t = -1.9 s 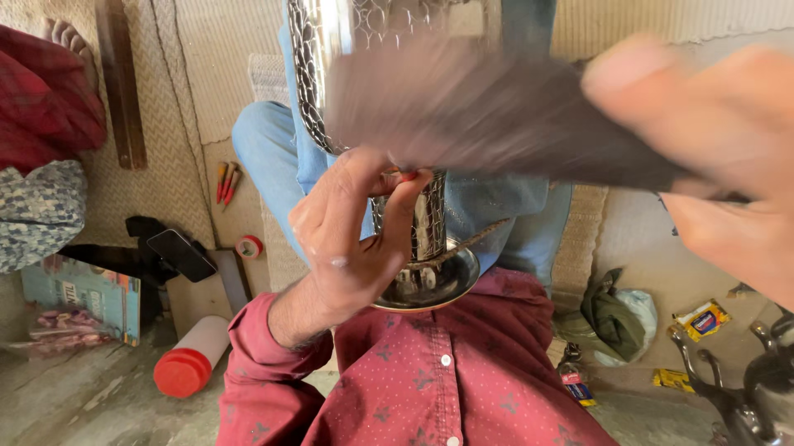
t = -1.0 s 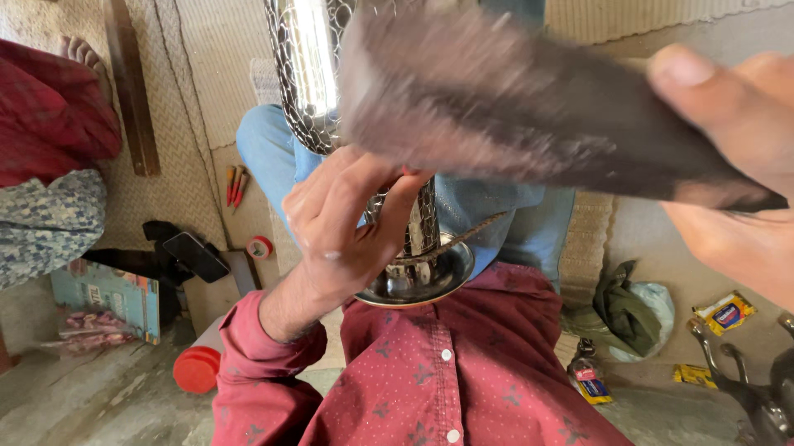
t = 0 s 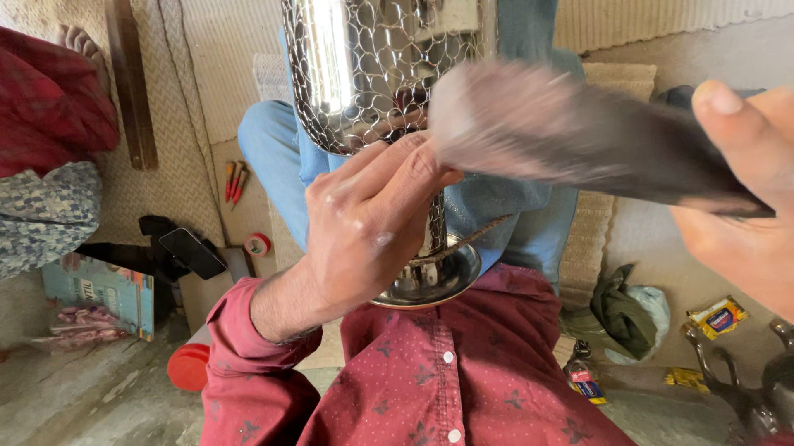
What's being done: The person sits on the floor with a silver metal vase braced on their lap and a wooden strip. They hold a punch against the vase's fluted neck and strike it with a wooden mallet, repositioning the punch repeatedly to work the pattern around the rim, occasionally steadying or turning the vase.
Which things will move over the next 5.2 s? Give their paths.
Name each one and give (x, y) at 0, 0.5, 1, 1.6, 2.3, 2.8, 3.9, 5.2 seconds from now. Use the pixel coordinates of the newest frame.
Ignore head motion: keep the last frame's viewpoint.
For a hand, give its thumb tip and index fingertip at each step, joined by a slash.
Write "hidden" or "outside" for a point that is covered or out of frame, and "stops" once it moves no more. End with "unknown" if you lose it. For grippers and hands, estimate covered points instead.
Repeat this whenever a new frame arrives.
dark wooden mallet: (595, 139) (540, 92) (399, 115) (449, 160) (582, 127) (639, 153) (565, 134) (362, 94)
red-banded metal punch: (404, 155) (347, 171) (375, 188) (405, 174) (445, 155) (493, 170) (393, 160) (361, 183)
left hand: (443, 172)/(461, 130) (391, 182)/(324, 159) (413, 186)/(367, 171) (411, 199)/(384, 174) (435, 172)/(444, 128) (431, 203)/(489, 147) (401, 177)/(391, 148) (386, 202)/(338, 187)
right hand: (689, 168)/(691, 123) (687, 149)/(684, 53) (703, 156)/(603, 84) (706, 182)/(625, 126) (675, 180)/(670, 114) (647, 216)/(718, 161) (673, 198)/(691, 126) (675, 164)/(551, 83)

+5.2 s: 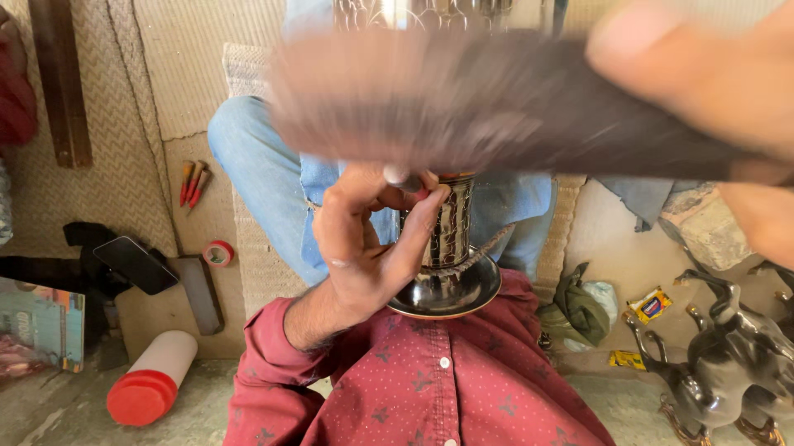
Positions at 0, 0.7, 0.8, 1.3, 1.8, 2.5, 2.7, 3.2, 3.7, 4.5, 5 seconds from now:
dark wooden mallet: (521, 105) (604, 157) (577, 191) (570, 195) stops
red-banded metal punch: (408, 182) hidden hidden hidden hidden hidden hidden (224, 119) (296, 167) (279, 192) (328, 272)
patterned silver vase: (434, 186) (434, 186) (434, 186) (434, 186) (434, 186) (434, 186) (434, 186) (434, 186) (434, 186) (434, 186) (460, 97)
thin brown rope: (462, 266) (462, 266) (462, 266) (462, 266) (410, 245) (415, 237) (428, 221) outside outside stops
denim-covered support board: (502, 198) (502, 198) (502, 198) (502, 198) (502, 198) (502, 198) (502, 198) (502, 198) (430, 87) (434, 106) (447, 81)
left hand: (428, 201)/(390, 186) (443, 444)/(402, 443) (436, 445)/(406, 440) outside outside outside (347, 310)/(372, 301) (251, 97)/(256, 92) (306, 153)/(322, 162) (285, 169)/(302, 175) (344, 275)/(348, 281)
right hand: (707, 177)/(618, 101) (577, 184)/(633, 125) (555, 200)/(605, 151) (559, 200)/(602, 159) (543, 183)/(549, 167) (596, 45)/(592, 34) (705, 19)/outside outside (585, 95)/(561, 50) (450, 168)/(443, 179) (456, 319)/(455, 307)

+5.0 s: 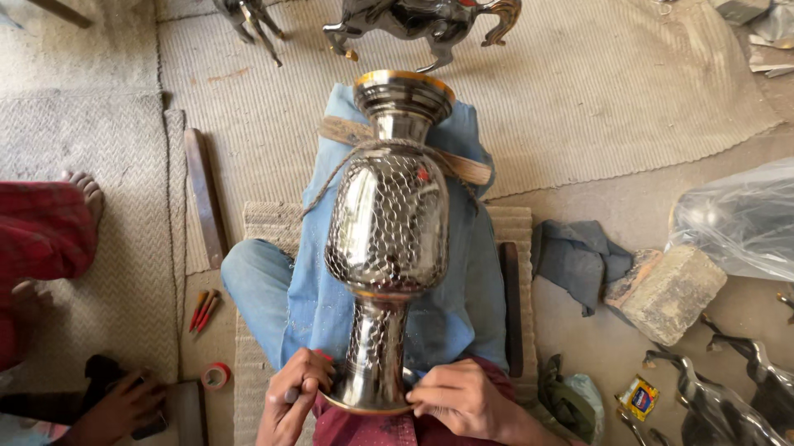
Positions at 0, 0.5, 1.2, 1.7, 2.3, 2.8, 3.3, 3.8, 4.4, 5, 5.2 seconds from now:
red-banded metal punch: (304, 382) (279, 442) (384, 211) (459, 219) (458, 224) (453, 221) (465, 221) (492, 240) (469, 273) (496, 214) (505, 195)
patterned silver vase: (387, 232) (382, 313) (387, 305) (387, 305) (385, 302) (382, 306) (381, 306) (381, 306) (380, 307) (368, 345) (380, 350)
pale wooden strip: (404, 150) (404, 150) (404, 150) (404, 150) (404, 150) (404, 150) (404, 150) (404, 150) (404, 150) (404, 150) (405, 196)
thin brown rope: (395, 144) (395, 144) (405, 225) (338, 204) (409, 221) (409, 220) (407, 214) (393, 224) (383, 263) stops
left hand: (317, 382)/(322, 391) (302, 437)/outside (365, 228)/(379, 198) (450, 233)/(459, 201) (374, 234)/(380, 218) (374, 232)/(376, 218) (365, 224)/(373, 216) (329, 245)/(328, 244) (301, 287)/(331, 240) (292, 330)/(321, 276) (328, 343)/(326, 286)
right hand: (416, 415)/(413, 401) outside (460, 252)/(449, 239) (468, 223)/(491, 184) (441, 218)/(452, 209) (435, 221)/(445, 216) (450, 222)/(461, 213) (451, 257)/(464, 222) (461, 284)/(439, 250) (447, 289)/(444, 260) (482, 224)/(490, 181)

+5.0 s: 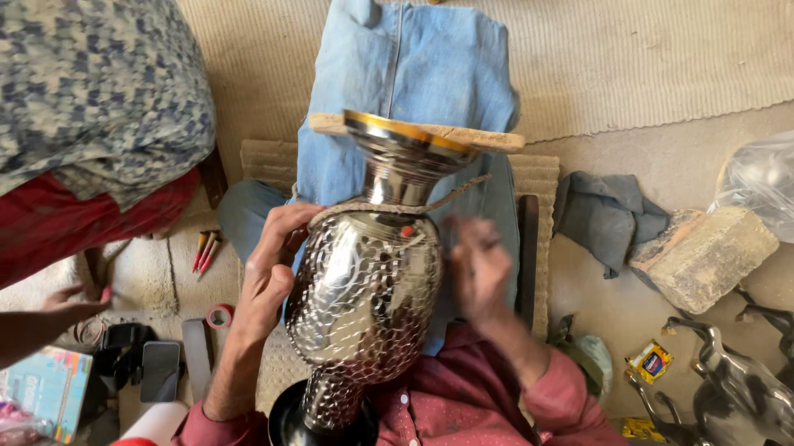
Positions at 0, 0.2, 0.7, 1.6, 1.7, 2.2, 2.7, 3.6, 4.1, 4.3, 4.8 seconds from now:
red-banded metal punch: (520, 156) (533, 133) (489, 184) (523, 205) (527, 207) (543, 217) (545, 189) (550, 131) (564, 179) (571, 204) (516, 166)
patterned silver vase: (365, 295) (378, 301) (368, 295) (374, 295) (375, 284) (384, 278) (384, 278) (382, 239) (382, 237) (376, 244) (367, 263)
pale wooden strip: (417, 133) (416, 132) (388, 191) (414, 155) (414, 155) (414, 155) (414, 155) (414, 155) (414, 155) (414, 155) (419, 166)
thin brown rope: (391, 208) (391, 208) (391, 208) (391, 208) (391, 208) (406, 189) (422, 182) (410, 134) (404, 132) (390, 160) (390, 160)
left hand: (280, 275)/(316, 218) (320, 291)/(323, 229) (288, 307)/(302, 241) (306, 267)/(310, 226) (308, 249)/(312, 216) (313, 190)/(309, 195) (345, 142)/(362, 115) (422, 49)/(430, 8) (419, 43)/(429, 5) (397, 53)/(409, 40) (380, 77)/(390, 87)
right hand: (457, 238)/(455, 207) (502, 167)/(517, 115) (471, 204)/(463, 181) (445, 239)/(440, 209) (447, 234)/(441, 203) (512, 214)/(513, 200) (517, 140)/(509, 142) (529, 92)/(519, 91) (508, 160)/(507, 149) (543, 171)/(543, 152) (477, 183)/(489, 162)

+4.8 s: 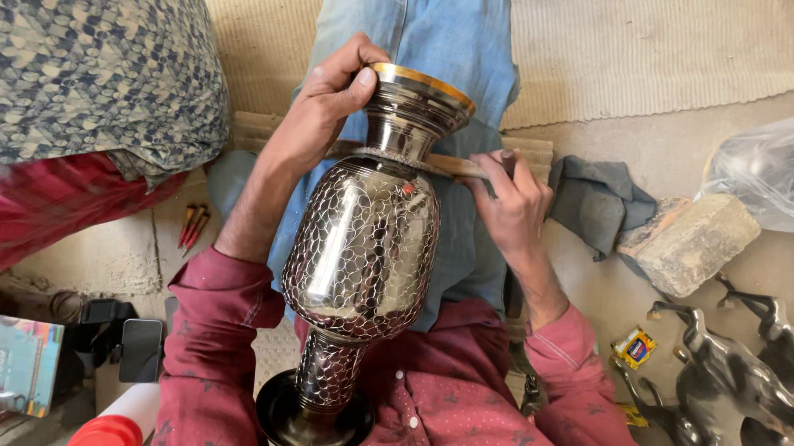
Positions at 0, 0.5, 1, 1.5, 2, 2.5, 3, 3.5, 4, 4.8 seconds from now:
dark wooden mallet: (511, 282) (511, 282) (511, 282) (511, 282) (511, 282) (511, 282) (511, 282) (511, 282) (526, 235) (656, 192)
red-banded metal punch: (506, 164) (534, 191) (540, 201) (517, 223) (515, 239) (511, 261) (506, 296) (382, 112) (407, 141) (436, 170)
pale wooden strip: (416, 159) (411, 157) (397, 157) stops
thin brown rope: (391, 156) (391, 156) (441, 168) (387, 157) (386, 168) stops
denim-covered support board: (397, 149) (397, 149) (397, 149) (397, 149) (394, 159) (394, 168) (400, 137) stops
left hand: (377, 73)/(387, 83) (340, 99)/(332, 51) (415, 212)/(407, 145) (327, 206)/(307, 140) (266, 223)/(299, 211) (261, 238)/(278, 219) (459, 302)/(478, 261) (402, 135)/(391, 58) (415, 174)/(413, 126) (431, 188)/(454, 146)
right hand: (468, 179)/(480, 159) (503, 168)/(520, 138) (515, 183)/(512, 174) (500, 219)/(485, 205) (462, 227)/(432, 216) (447, 245)/(422, 239) (511, 311)/(579, 277) (510, 244)/(558, 203) (513, 265)/(533, 241) (581, 269)/(628, 227)

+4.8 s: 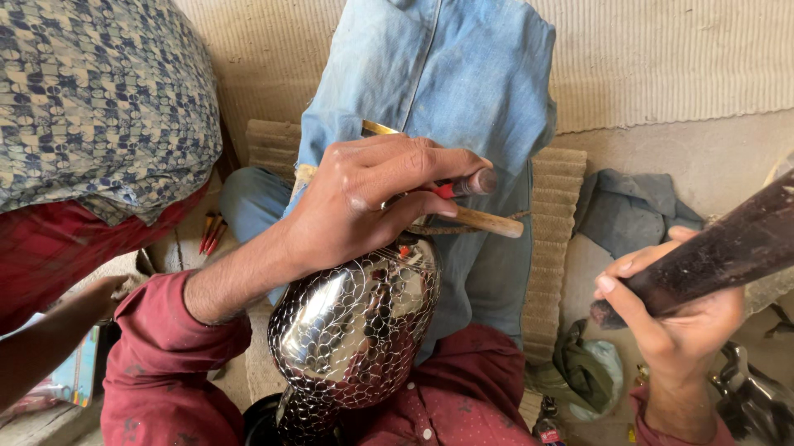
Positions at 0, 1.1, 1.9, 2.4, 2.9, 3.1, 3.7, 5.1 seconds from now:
dark wooden mallet: (710, 258) (631, 226) (569, 168) (634, 215) (605, 229) (673, 247) (620, 245) (631, 119)
red-banded metal punch: (457, 187) (491, 200) (435, 184) (488, 218) (494, 227) (524, 234) (522, 230) (485, 154)
left hand: (451, 204)/(476, 165) (443, 205)/(515, 171) (447, 198)/(426, 164) (462, 227)/(510, 196) (469, 237)/(526, 204) (457, 243)/(541, 213) (444, 234)/(557, 208) (482, 172)/(478, 128)
right hand: (611, 281)/(669, 240) (604, 260)/(680, 236) (677, 236)/(655, 221) (646, 259)/(710, 213) (637, 269)/(679, 250) (634, 273)/(687, 252) (614, 268)/(670, 261) (749, 198)/(734, 107)

